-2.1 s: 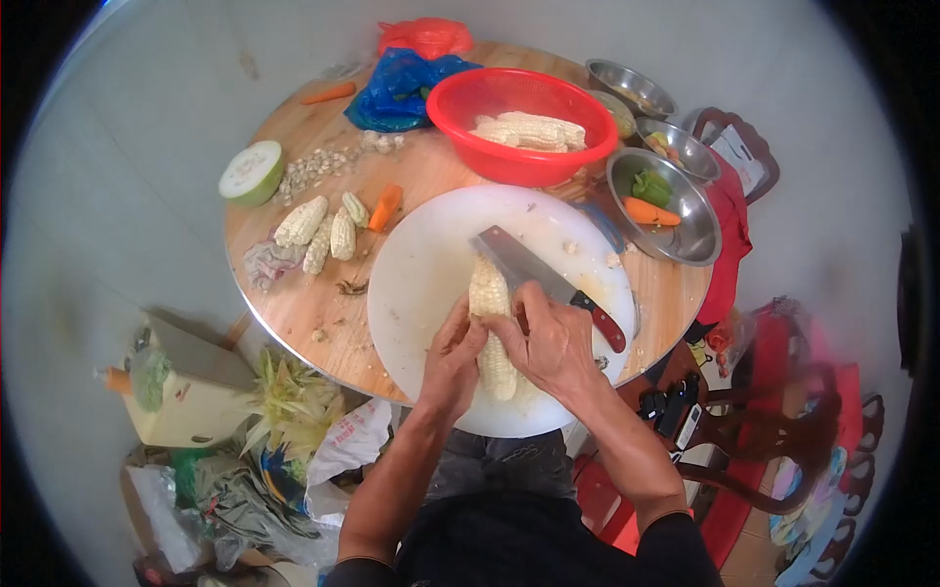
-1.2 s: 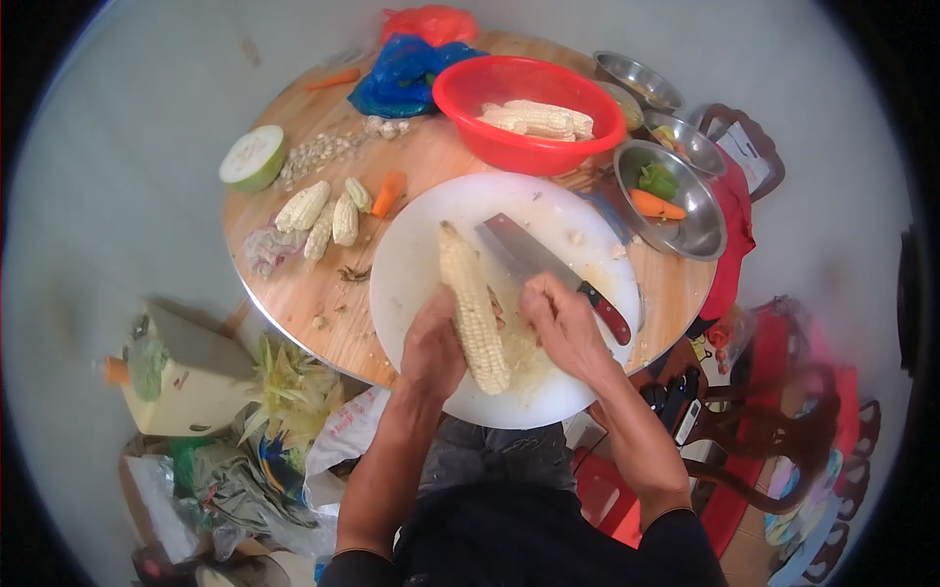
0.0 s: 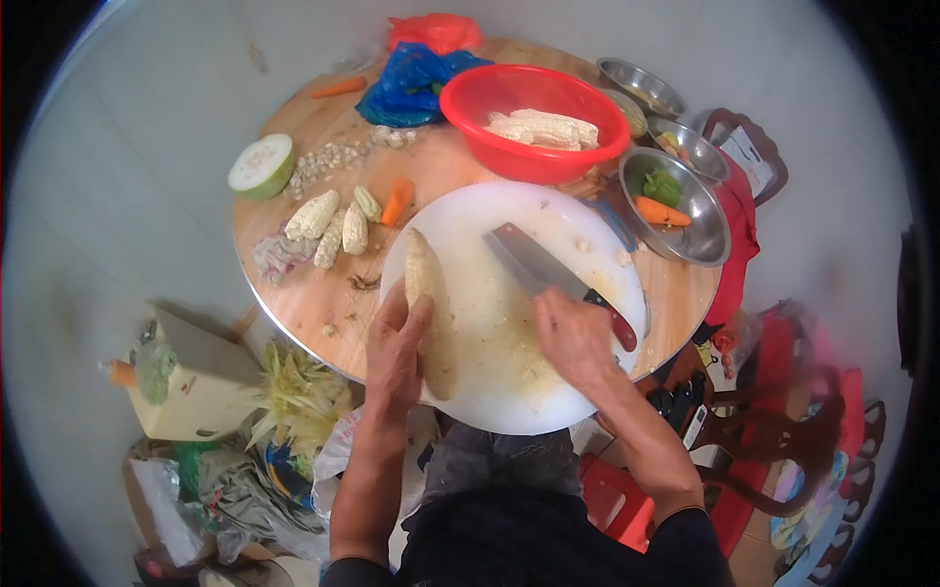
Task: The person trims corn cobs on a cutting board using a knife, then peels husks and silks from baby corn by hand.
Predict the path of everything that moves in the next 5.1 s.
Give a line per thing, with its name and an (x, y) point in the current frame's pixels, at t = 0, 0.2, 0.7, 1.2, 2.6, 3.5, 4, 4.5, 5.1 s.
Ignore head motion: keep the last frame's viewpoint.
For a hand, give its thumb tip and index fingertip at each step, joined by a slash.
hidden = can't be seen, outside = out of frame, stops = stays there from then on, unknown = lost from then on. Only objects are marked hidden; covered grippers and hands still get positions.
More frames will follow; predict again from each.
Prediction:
large husked white corn cob: (427, 311) (431, 307) (450, 337) (448, 341) (407, 339) (472, 361) (514, 357) (501, 339) (518, 341)
cleaver with red and black handle: (551, 276) (546, 276) (545, 272) (475, 263) (486, 301) (557, 295) stops
left hand: (431, 299)/(431, 274) (443, 325)/(423, 300) (447, 366)/(432, 318) (444, 368)/(433, 322) (419, 362)/(396, 333) (469, 386)/(490, 325) (510, 376)/(509, 314) (393, 282)/(463, 270) (485, 339)/(491, 339)
right hand: (534, 313)/(545, 315) (588, 302)/(594, 293) (600, 304)/(599, 282) (519, 324)/(532, 320) (517, 322)/(522, 325) (556, 365)/(569, 318) (510, 402)/(524, 337) (517, 395)/(525, 375) (559, 334)/(517, 389)

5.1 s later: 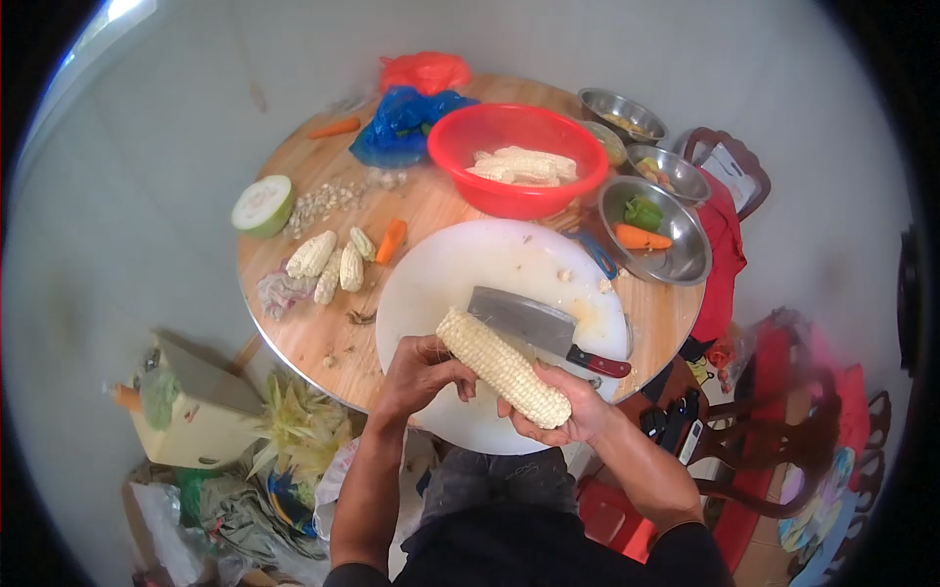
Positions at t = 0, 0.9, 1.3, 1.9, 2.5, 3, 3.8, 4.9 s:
large husked white corn cob: (502, 367) (515, 322) (515, 308) (554, 144) (536, 152) stops
cleaver with red and black handle: (539, 327) (539, 327) (539, 327) (539, 327) (539, 327) (534, 322) (600, 309) (563, 385)
small corn tip piece: (461, 336) (461, 336) (461, 336) (461, 336) (461, 336) (500, 361) (505, 359) hidden
left hand: (471, 366)/(476, 366) (503, 397)/(492, 404) (522, 358)/(520, 361) (455, 357)/(454, 348) (436, 357)/(423, 330) (496, 377)/(500, 351) (499, 370)/(503, 337) (545, 371)/(531, 332)
right hand: (537, 359)/(501, 409) (544, 309)/(503, 357) (535, 316)/(513, 344) (563, 156)/(582, 159) (561, 154)/(575, 153) (566, 359)/(571, 333) (631, 344)/(635, 338) (581, 418)/(578, 423)

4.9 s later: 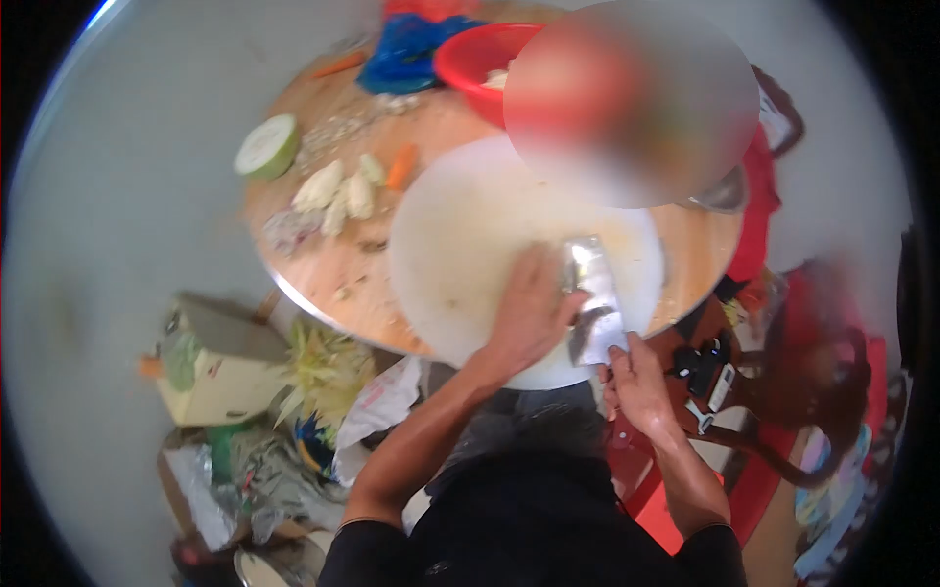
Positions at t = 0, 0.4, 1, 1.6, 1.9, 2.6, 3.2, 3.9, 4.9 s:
cleaver with red and black handle: (593, 311) (504, 326) (290, 414) (650, 254) (650, 239) (655, 227) (659, 229) (675, 230) (675, 230)
baby corn ear: hidden hidden hidden hidden hidden hidden hidden (403, 344) (537, 224)
thin yellow husk strip: hidden hidden hidden hidden hidden hidden hidden (359, 331) (460, 257)
left hand: (573, 296)/(557, 251) (483, 297)/(469, 273) (268, 437)/(265, 432) (400, 425)/(399, 421) (383, 424)/(380, 421) (388, 425)/(382, 423) (402, 431)/(396, 426) (374, 338)/(421, 319) (548, 258)/(530, 230)
right hand: (613, 351)/(610, 356) (498, 369)/(499, 373) (313, 434)/(322, 428) (650, 296)/(659, 268) (657, 296)/(664, 271) (657, 272)/(663, 250) (669, 265)/(676, 244) (601, 292)/(602, 273) (551, 212)/(546, 208)

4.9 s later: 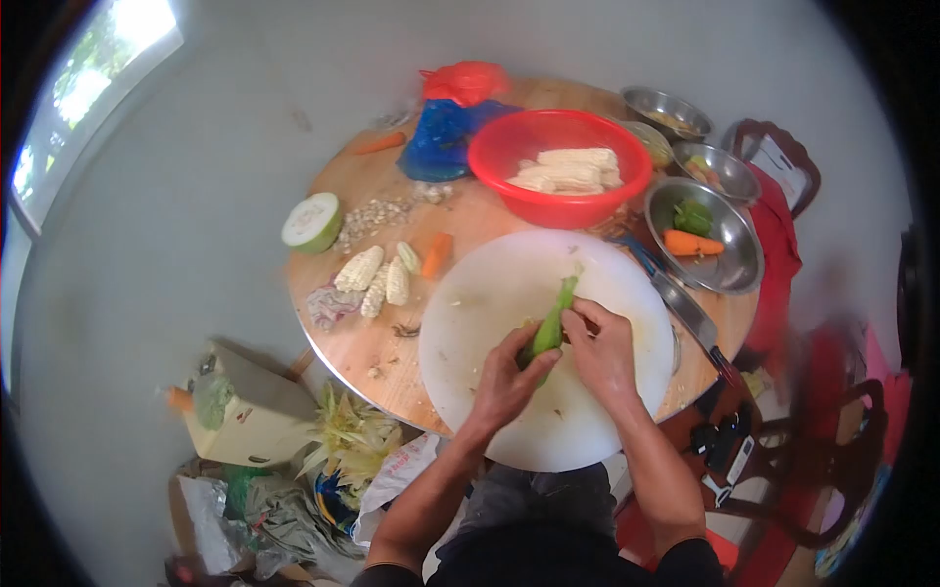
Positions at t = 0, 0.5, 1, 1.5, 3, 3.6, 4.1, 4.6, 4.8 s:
baby corn ear: (551, 326) (549, 327) (520, 319) (541, 331) (554, 318) (553, 338) (538, 337) (499, 325) (490, 311)
bunch of green corn husks: hidden hidden hidden hidden hidden hidden hidden (547, 382) (519, 381)
thin yellow husk strip: (485, 363) (523, 337) stops
left hand: (559, 357)/(546, 329) (554, 346)/(546, 320) (536, 336)/(522, 311) (543, 347)/(539, 337) (552, 321)/(551, 324) (540, 327)/(544, 331) (550, 338)/(543, 336) (481, 295)/(498, 307) (462, 275)/(496, 293)
right hand: (563, 316)/(560, 311) (569, 312)/(560, 309) (530, 306)/(524, 313) (558, 323)/(551, 334) (560, 334)/(562, 332) (566, 339)/(562, 341) (563, 343)/(555, 337) (564, 397)/(558, 395) (539, 413)/(535, 401)

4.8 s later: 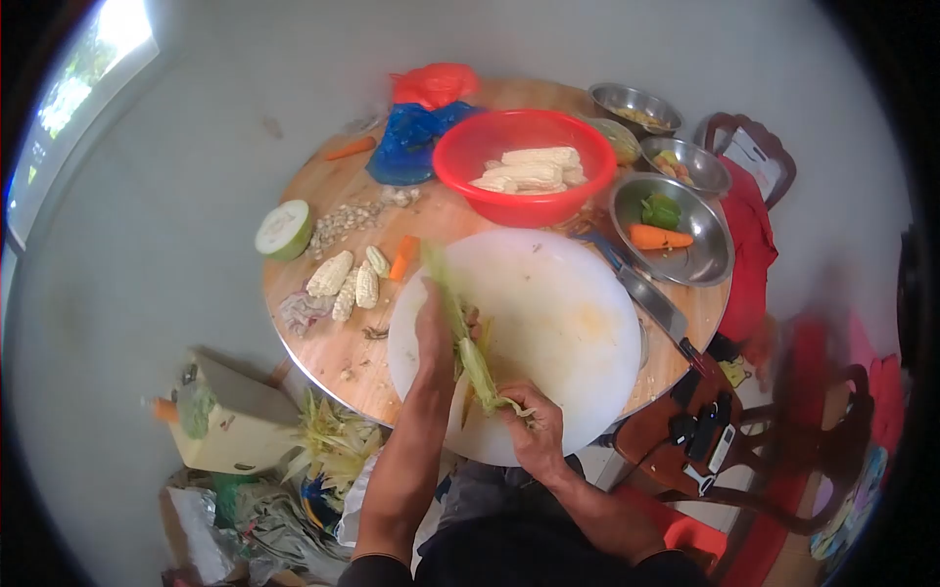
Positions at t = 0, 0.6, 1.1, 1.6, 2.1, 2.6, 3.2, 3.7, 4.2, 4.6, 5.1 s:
baby corn ear: (452, 311) (509, 334) (519, 342) (511, 328) (518, 345) (501, 338) (516, 351) (514, 366) (491, 349) (461, 326) (514, 343)
bunch of green corn husks: (482, 379) (505, 420) (499, 426) (513, 424) (526, 435) (508, 436) (497, 454) (522, 441) (514, 399) (520, 412) (542, 326)
left hand: (423, 277)/(458, 293) (489, 310)/(511, 327) (517, 337)/(526, 326) (493, 335)/(494, 307) (511, 356)/(506, 325) (484, 337)/(490, 316) (514, 354)/(518, 338) (500, 349)/(507, 329) (469, 320)/(488, 324) (442, 304)/(453, 295) (521, 363)/(491, 323)
right hand: (503, 409)/(498, 398) (520, 318)/(521, 325) (553, 322)/(544, 315) (536, 321)/(531, 326) (541, 335)/(533, 332) (528, 348)/(523, 336) (526, 341)/(525, 337) (547, 348)/(542, 346) (543, 363)/(534, 359) (551, 365)/(543, 369) (531, 317)/(525, 324)

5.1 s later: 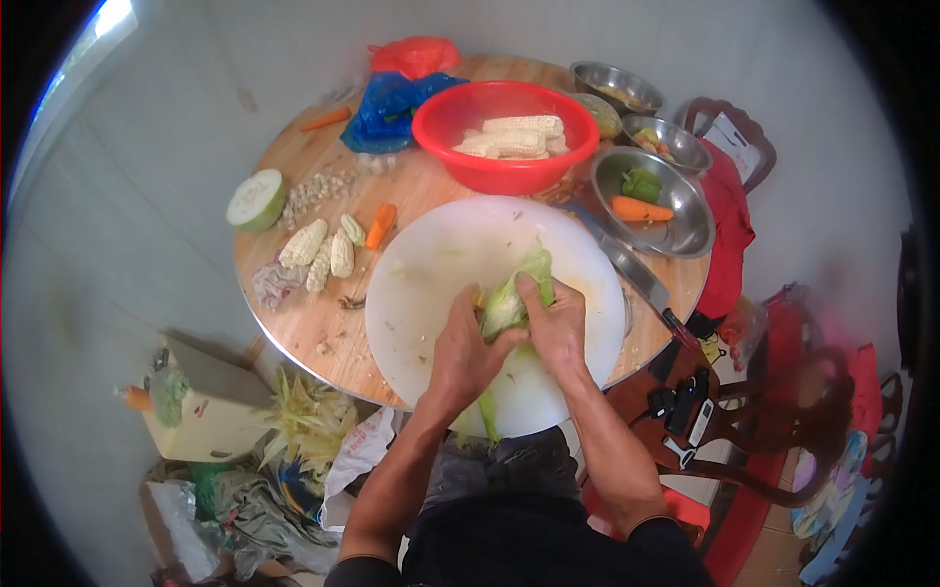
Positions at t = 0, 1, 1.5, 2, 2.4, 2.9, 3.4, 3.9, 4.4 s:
baby corn ear: (501, 308) (490, 301) (488, 310) (486, 319) (481, 330) (464, 312) (460, 312) (463, 321) (439, 316)
bunch of green corn husks: (529, 291) (521, 330) (516, 353) (513, 359) (511, 362) (505, 338) (506, 350) (507, 350) (535, 336)
left hand: (508, 328)/(475, 287) (487, 321)/(488, 299) (490, 314)/(501, 308) (503, 325)/(501, 320) (463, 303)/(480, 303) (443, 290)/(466, 283) (473, 320)/(473, 292) (486, 341)/(468, 308) (425, 306)/(440, 300)
right hand: (518, 281)/(511, 288) (544, 291)/(525, 286) (559, 304)/(538, 295) (546, 307)/(532, 297) (574, 310)/(553, 332) (490, 325)/(494, 302) (487, 350)/(492, 343) (504, 353)/(511, 348) (516, 318)/(517, 314)

